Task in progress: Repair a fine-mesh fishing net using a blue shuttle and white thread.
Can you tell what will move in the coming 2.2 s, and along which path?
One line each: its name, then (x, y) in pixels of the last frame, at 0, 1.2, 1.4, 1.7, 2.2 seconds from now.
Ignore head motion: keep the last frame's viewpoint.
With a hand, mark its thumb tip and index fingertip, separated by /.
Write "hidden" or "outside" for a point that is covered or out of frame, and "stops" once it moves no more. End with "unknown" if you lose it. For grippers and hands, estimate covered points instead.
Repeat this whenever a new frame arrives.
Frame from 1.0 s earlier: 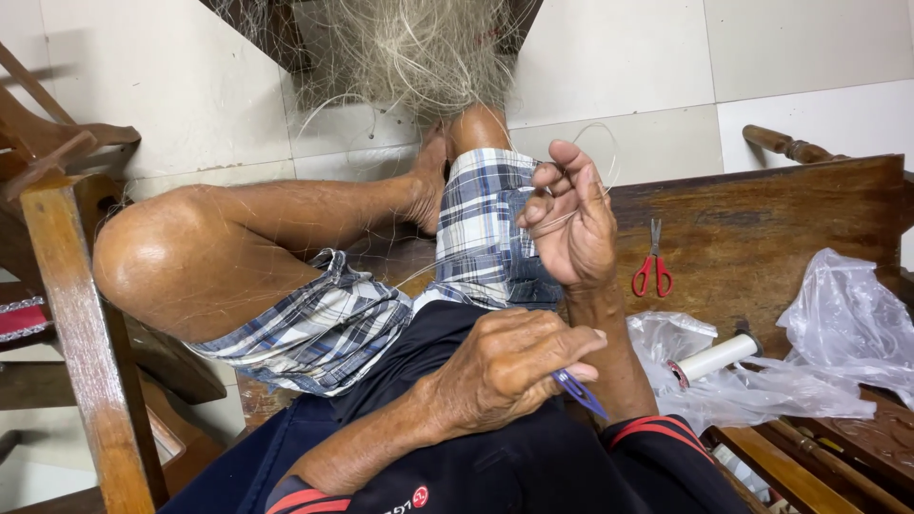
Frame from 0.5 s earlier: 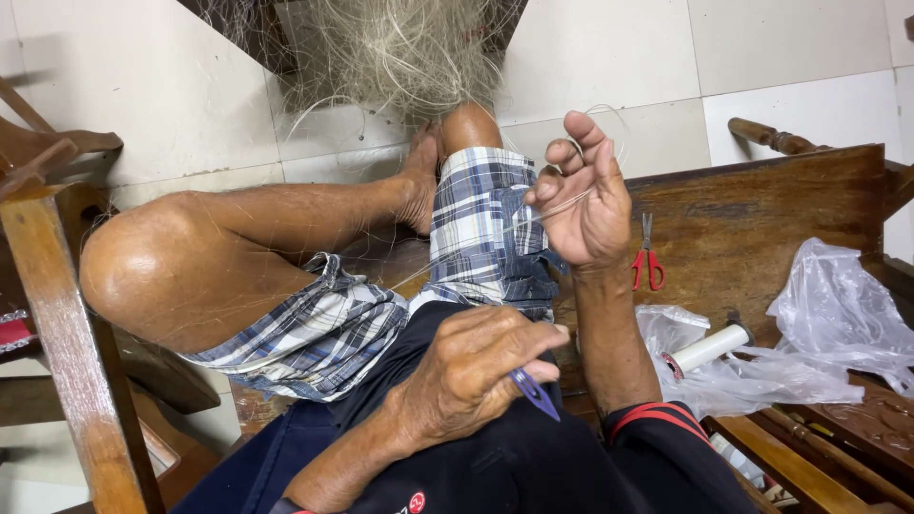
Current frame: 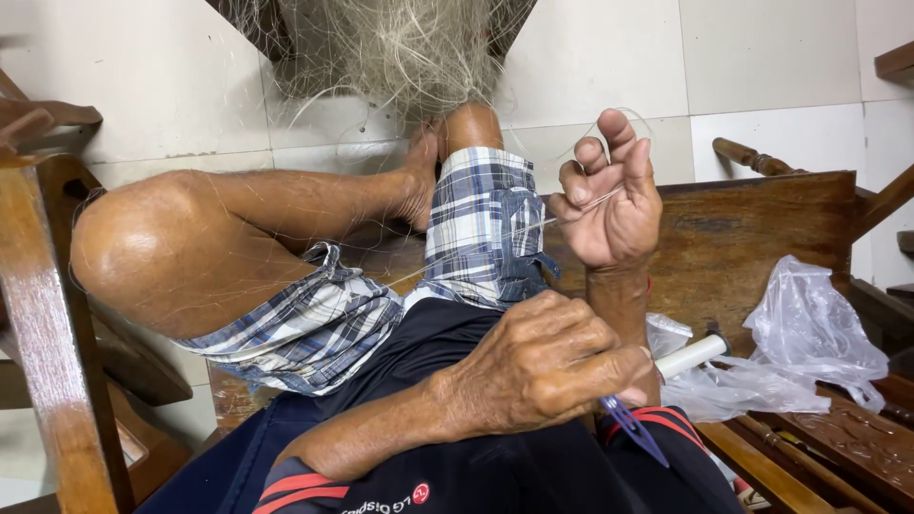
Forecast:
blue netting shuttle: (628, 425) (512, 150) (498, 133) (501, 158) (563, 307)
white thread: (603, 198) (614, 227) (610, 228) (595, 230) (577, 192)
left hand: (637, 382)/(638, 358) (488, 150)/(507, 136) (471, 144)/(510, 90) (496, 170)/(503, 162) (541, 301)/(546, 287)
right hand: (642, 146)/(606, 120) (645, 180)/(598, 150) (647, 180)/(599, 153) (622, 184)/(579, 158) (536, 206)/(532, 164)

